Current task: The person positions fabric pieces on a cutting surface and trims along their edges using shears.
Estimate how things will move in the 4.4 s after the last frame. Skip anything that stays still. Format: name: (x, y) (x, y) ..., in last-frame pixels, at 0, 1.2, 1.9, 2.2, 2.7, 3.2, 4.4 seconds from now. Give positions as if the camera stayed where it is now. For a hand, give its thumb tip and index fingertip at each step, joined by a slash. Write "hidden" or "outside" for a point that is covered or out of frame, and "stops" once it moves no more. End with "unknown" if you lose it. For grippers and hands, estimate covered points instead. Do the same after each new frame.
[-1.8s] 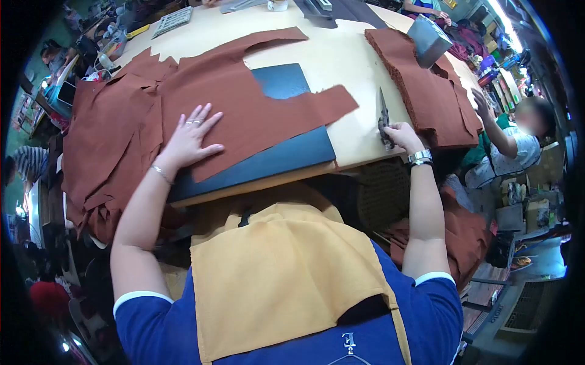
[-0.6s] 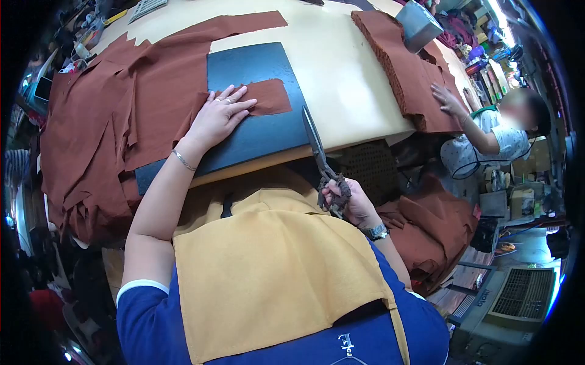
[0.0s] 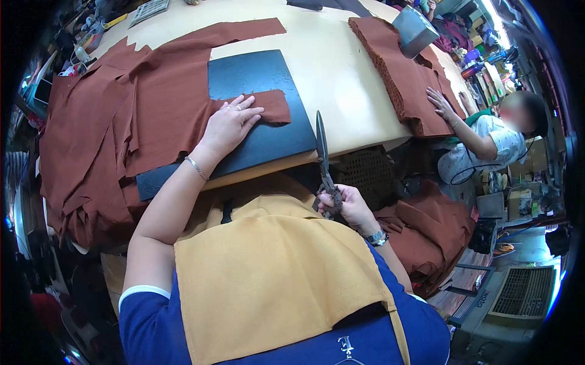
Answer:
metal shears with wrapped handles: (325, 170) (315, 170) (315, 163) (313, 159) (312, 155) (311, 156) (311, 164)
rust-brown fabric panel: (178, 96) hidden (178, 97) (176, 93) (177, 92) (178, 98) (211, 57)
right hand: (323, 195)/(321, 198) (321, 184)/(318, 192) (321, 177)/(318, 188) (314, 175)/(313, 182) (315, 167)/(310, 179) (312, 174)/(309, 181) (319, 185)/(316, 191)

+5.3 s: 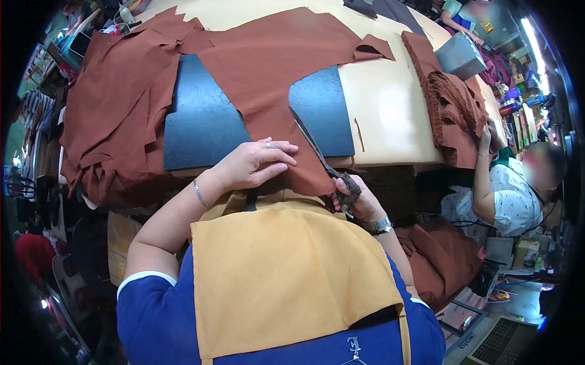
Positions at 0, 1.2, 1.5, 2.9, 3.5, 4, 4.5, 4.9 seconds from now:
metal shears with wrapped handles: (329, 170) (321, 162) (321, 163) (319, 156) (326, 161) stops
rust-brown fabric panel: (265, 62) (271, 58) hidden (282, 59) (290, 56) (275, 65) (261, 74) (260, 74)
left hand: (282, 169)/(290, 164) (285, 148)/(270, 97) unknown
right hand: (338, 179)/(331, 191) (332, 178)/(328, 192) (330, 174)/(325, 188) (328, 167)/(321, 184) (334, 172)/(325, 189) (330, 174)/(323, 188) (327, 170)/(321, 187) (327, 176)/(320, 188)

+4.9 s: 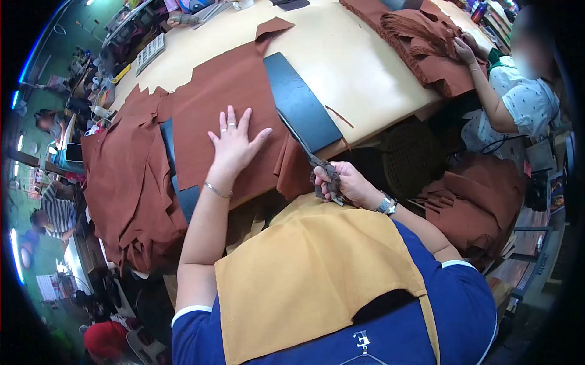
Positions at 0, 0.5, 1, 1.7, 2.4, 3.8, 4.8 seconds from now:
metal shears with wrapped handles: (313, 159) (309, 151) (310, 150) (313, 148) (316, 148) (311, 144) (311, 140)
right hand: (318, 169)/(318, 182) (313, 159)/(316, 175) (315, 154)/(316, 174) (317, 154)/(320, 171) (321, 153)/(322, 170) (319, 152)/(323, 169) (319, 146)/(322, 163)

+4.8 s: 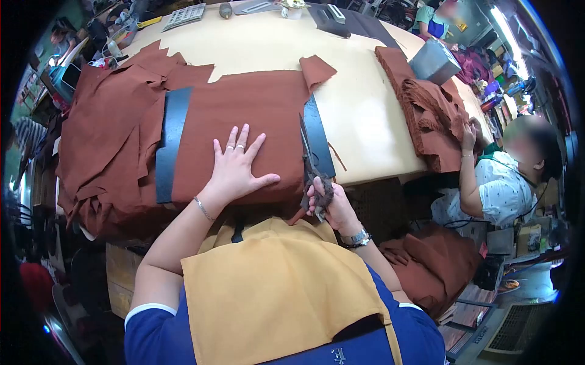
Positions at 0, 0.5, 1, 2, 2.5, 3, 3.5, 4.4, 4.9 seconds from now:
metal shears with wrapped handles: (312, 170) (313, 168) (317, 181) (312, 177) (313, 173) (313, 174) (314, 170) stops
rust-brown fabric panel: hidden hidden (247, 146) (247, 159) (251, 165) (255, 172) (257, 172) (260, 172) (265, 176)
right hand: (317, 178)/(312, 194) (318, 178)/(314, 192) (324, 191)/(319, 203) (319, 187)/(315, 200) (319, 184)/(315, 198) stops

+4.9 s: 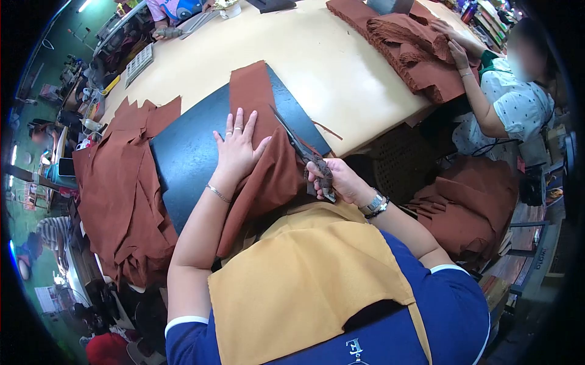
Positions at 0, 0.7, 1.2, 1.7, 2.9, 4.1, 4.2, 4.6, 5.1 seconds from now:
metal shears with wrapped handles: (303, 153) (304, 156) (303, 159) (300, 157) (298, 152) (300, 150) (298, 149) (301, 148) (323, 147)
rust-brown fabric panel: (263, 178) (271, 182) (270, 176) (270, 181) (269, 179) (276, 173) (276, 172) (279, 172) (264, 172)
right hand: (310, 164)/(315, 179) (307, 167)/(311, 181) (305, 169)/(308, 184) (303, 169)/(305, 181) (300, 162)/(303, 176) (303, 160)/(306, 174) (303, 155)/(305, 172) (303, 156)/(305, 171) (338, 151)/(338, 172)

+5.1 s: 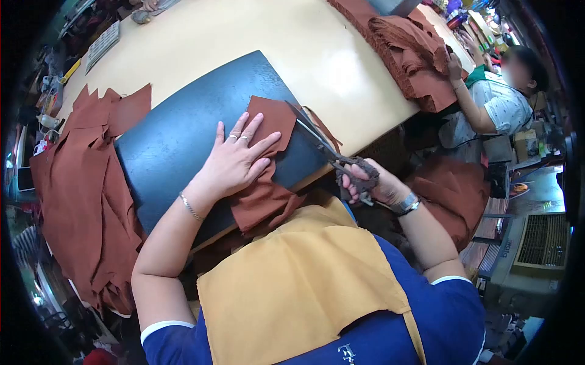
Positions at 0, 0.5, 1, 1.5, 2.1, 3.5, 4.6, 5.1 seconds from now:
metal shears with wrapped handles: (333, 157) (347, 137) (344, 132) (349, 130) (347, 127) (343, 131) (329, 122) (316, 115)
rust-brown fabric panel: (262, 182) (264, 174) (263, 170) (262, 166) hidden (265, 165) (265, 164) hidden
right hand: (352, 164)/(347, 184) (368, 154)/(371, 161) (369, 150)/(372, 155) (370, 147)/(371, 152) (374, 146)/(374, 151) (365, 150)/(364, 152) (349, 139)/(348, 142) (335, 131)/(336, 135)

